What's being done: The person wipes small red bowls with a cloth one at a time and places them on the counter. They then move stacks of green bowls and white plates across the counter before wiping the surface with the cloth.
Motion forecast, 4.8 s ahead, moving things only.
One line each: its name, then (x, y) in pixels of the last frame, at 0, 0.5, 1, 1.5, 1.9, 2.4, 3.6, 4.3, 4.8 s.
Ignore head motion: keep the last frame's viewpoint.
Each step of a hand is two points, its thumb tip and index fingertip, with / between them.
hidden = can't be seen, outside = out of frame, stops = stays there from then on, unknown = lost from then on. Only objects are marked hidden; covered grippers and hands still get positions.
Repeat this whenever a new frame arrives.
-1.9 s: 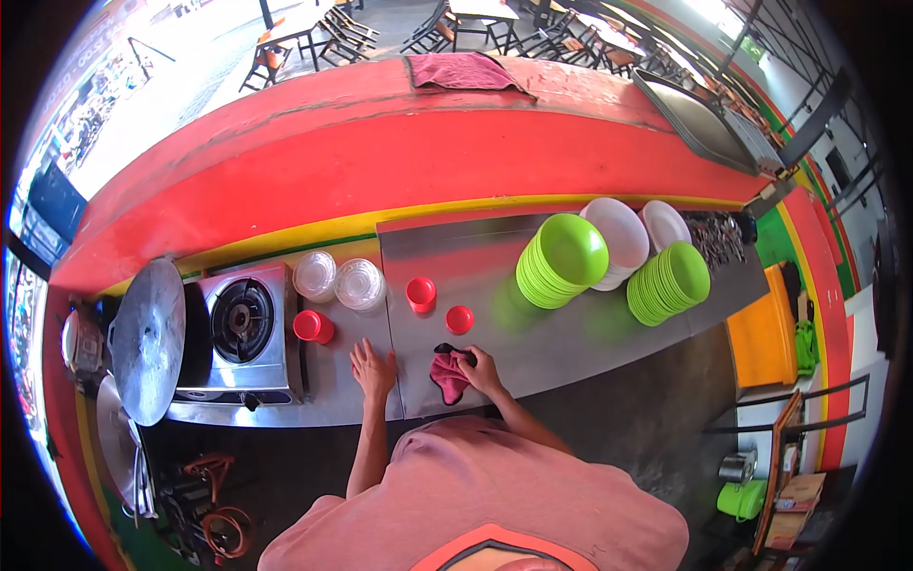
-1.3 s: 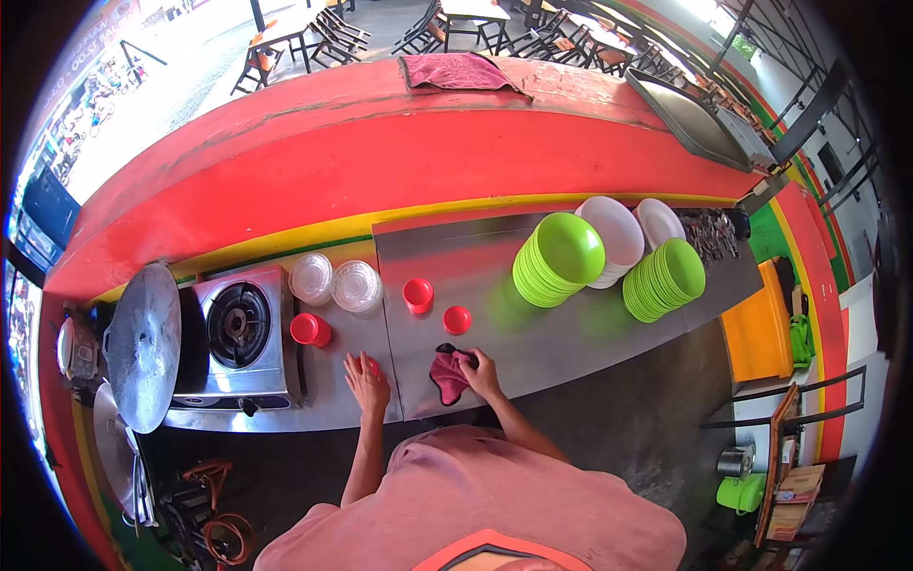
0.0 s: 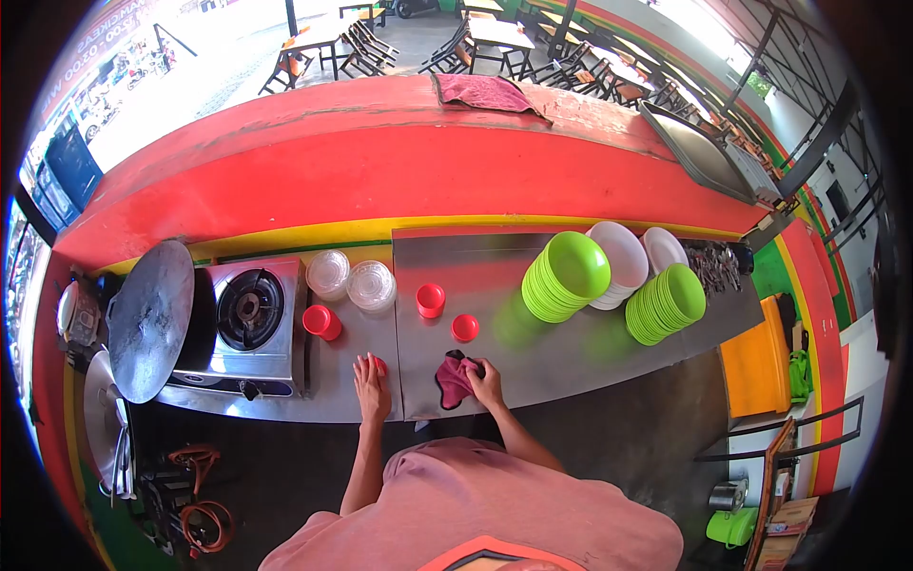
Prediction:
pink cloth with dark trim: (454, 380) (454, 381) (453, 393) (463, 393) (465, 396) (465, 394) (455, 378) (449, 383) (448, 384)
small red bowl: (377, 367) (392, 365) (436, 377) (450, 381) (459, 386) (471, 380) (445, 385) (436, 376) (435, 372)
left hand: (381, 371)/(369, 353) (387, 361)/(387, 359) (428, 365)/(429, 376) (442, 367)/(446, 382) (452, 367)/(454, 379) (454, 364)/(456, 373) (438, 361)/(451, 376) (424, 354)/(443, 372) (427, 351)/(442, 369)
right hand: (468, 367)/(472, 361) (465, 375)/(474, 362) (460, 384)/(466, 373) (473, 376)/(467, 378) (469, 374)/(463, 376) (472, 374)/(472, 369) (436, 396)/(436, 378) (441, 392)/(447, 375) (443, 389)/(450, 374)

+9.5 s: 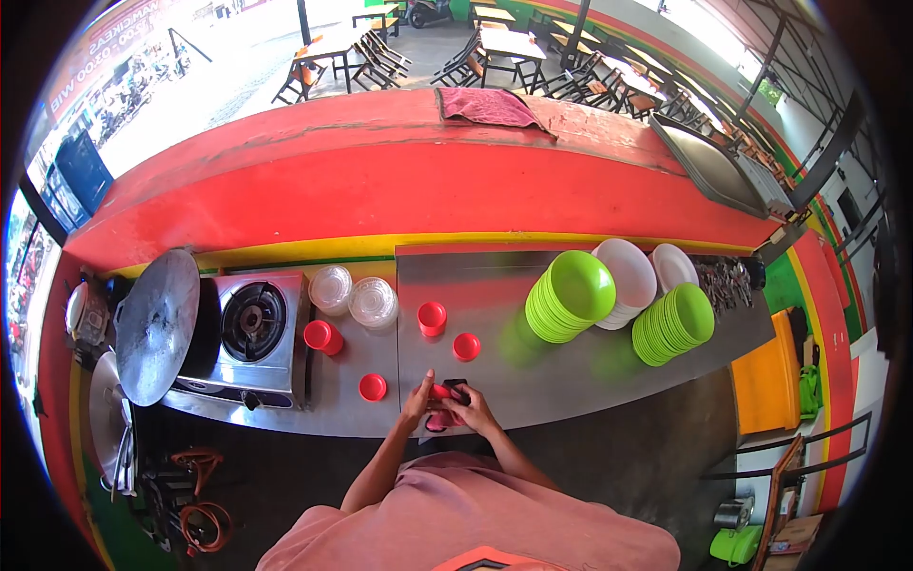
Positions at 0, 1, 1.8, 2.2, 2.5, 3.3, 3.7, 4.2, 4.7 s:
small red bowl: (441, 391) (459, 400) (455, 401) (448, 398) (442, 388) (442, 383) (442, 386) (435, 391) (431, 395)
left hand: (429, 373)/(442, 391) (454, 394)/(459, 401) (451, 389)/(453, 395) (445, 386)/(445, 392) (440, 375)/(439, 382) (439, 375)/(440, 380) (438, 378)/(439, 384) (433, 385)/(432, 391) (428, 388)/(426, 392)
right hand: (445, 399)/(448, 391) (473, 380)/(463, 391) (468, 381)/(456, 392) (462, 382)/(451, 396) (454, 387)/(452, 397) (449, 393)/(449, 390) stops

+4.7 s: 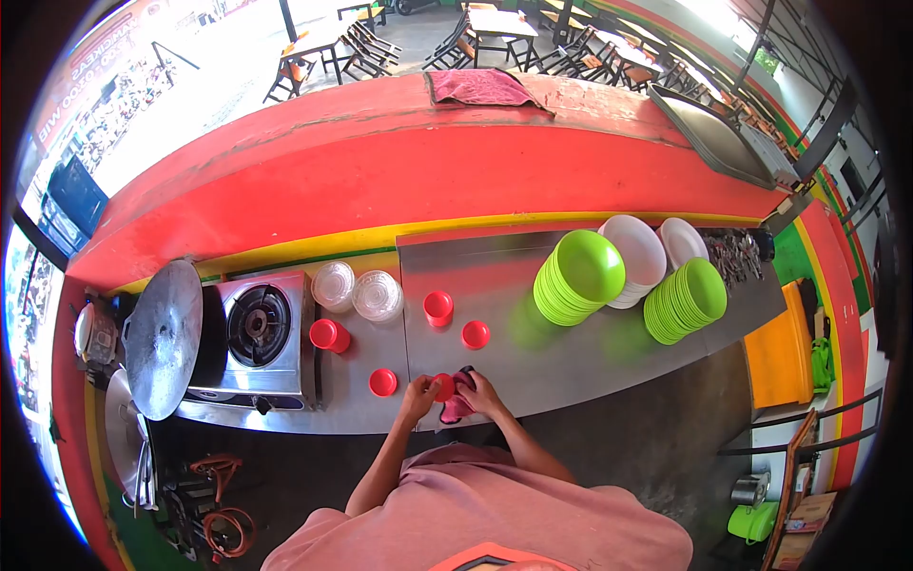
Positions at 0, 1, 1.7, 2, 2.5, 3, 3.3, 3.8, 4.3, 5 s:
pink cloth with dark trim: (456, 404) (460, 402) (452, 401) (454, 400) (460, 398) (475, 391) (490, 382) stops
small red bowl: (442, 387) (458, 374) (445, 359) (451, 366) (465, 369) (473, 354) (477, 330) stops
left hand: (439, 380)/(437, 384) (457, 377)/(457, 383) (445, 364)/(447, 371) (448, 369)/(450, 374) (454, 367)/(459, 369) (465, 351)/(471, 355) (476, 332)/(475, 337) (500, 322)/(495, 325) (482, 312)/(487, 319) (486, 323)/(483, 322)
right hand: (457, 384)/(461, 376) (466, 378)/(464, 365) (457, 389)/(457, 372) (459, 380)/(460, 363) (483, 360)/(475, 362) (499, 361)/(494, 359) (511, 360)/(515, 353) stops

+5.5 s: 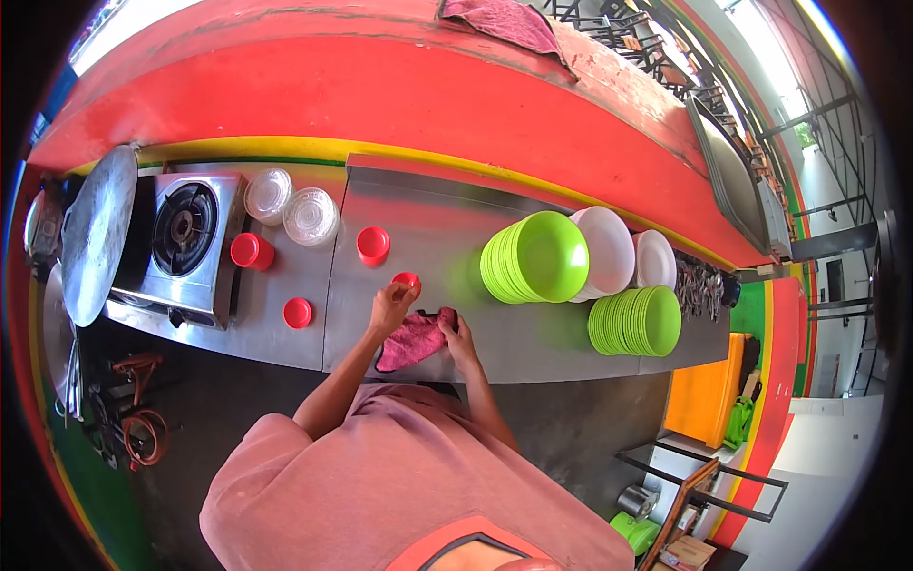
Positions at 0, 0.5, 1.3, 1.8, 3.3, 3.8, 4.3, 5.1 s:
pink cloth with dark trim: (414, 340) (413, 339) (414, 339) (412, 340) (410, 344) (390, 356) stops
small red bowl: (405, 285) (393, 251) (372, 241) stops
small red bowl: (403, 287) (403, 287) (403, 287) (403, 287) (396, 300) (387, 311) (385, 319) (386, 327)
left hand: (414, 290)/(412, 293) (380, 253)/(387, 253) (378, 257)/(377, 246) (337, 290)/(327, 274) (398, 326)/(398, 305) (388, 332)/(384, 326) (388, 337)/(386, 304) (389, 344)/(385, 313)
right hand: (441, 320)/(443, 310) (439, 319)/(441, 312) (439, 319)/(442, 311) (440, 320)/(442, 313) (433, 325)/(436, 320) (398, 342)/(403, 321) (398, 337)/(403, 320) (396, 335)/(405, 321)

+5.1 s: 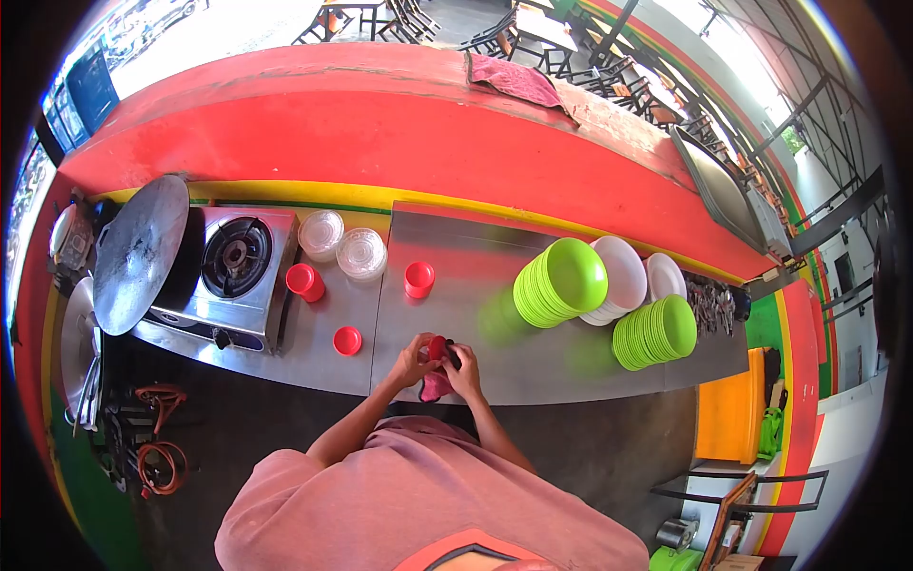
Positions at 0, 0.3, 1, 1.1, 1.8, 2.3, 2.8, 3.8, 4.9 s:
pink cloth with dark trim: (437, 380) (436, 378) (431, 349) (432, 342) (428, 337) (426, 344) (435, 338) (433, 351) (438, 357)
small red bowl: (435, 348) (439, 340) (429, 306) (431, 310) (428, 300) (418, 300) (424, 301) (424, 315) (429, 321)
left hand: (438, 363)/(433, 336) (441, 353)/(436, 327) (432, 321)/(433, 290) (434, 324)/(438, 293) (435, 320)/(435, 284) (427, 316)/(423, 281) (433, 322)/(430, 282) (432, 331)/(432, 295) (435, 338)/(437, 302)
right hand: (443, 358)/(450, 346) (444, 352)/(452, 343) (437, 326)/(433, 321) (440, 320)/(435, 313) (447, 308)/(432, 299) (447, 314)/(426, 309) (446, 315)/(430, 309) (444, 323)/(428, 318) (448, 322)/(433, 324)

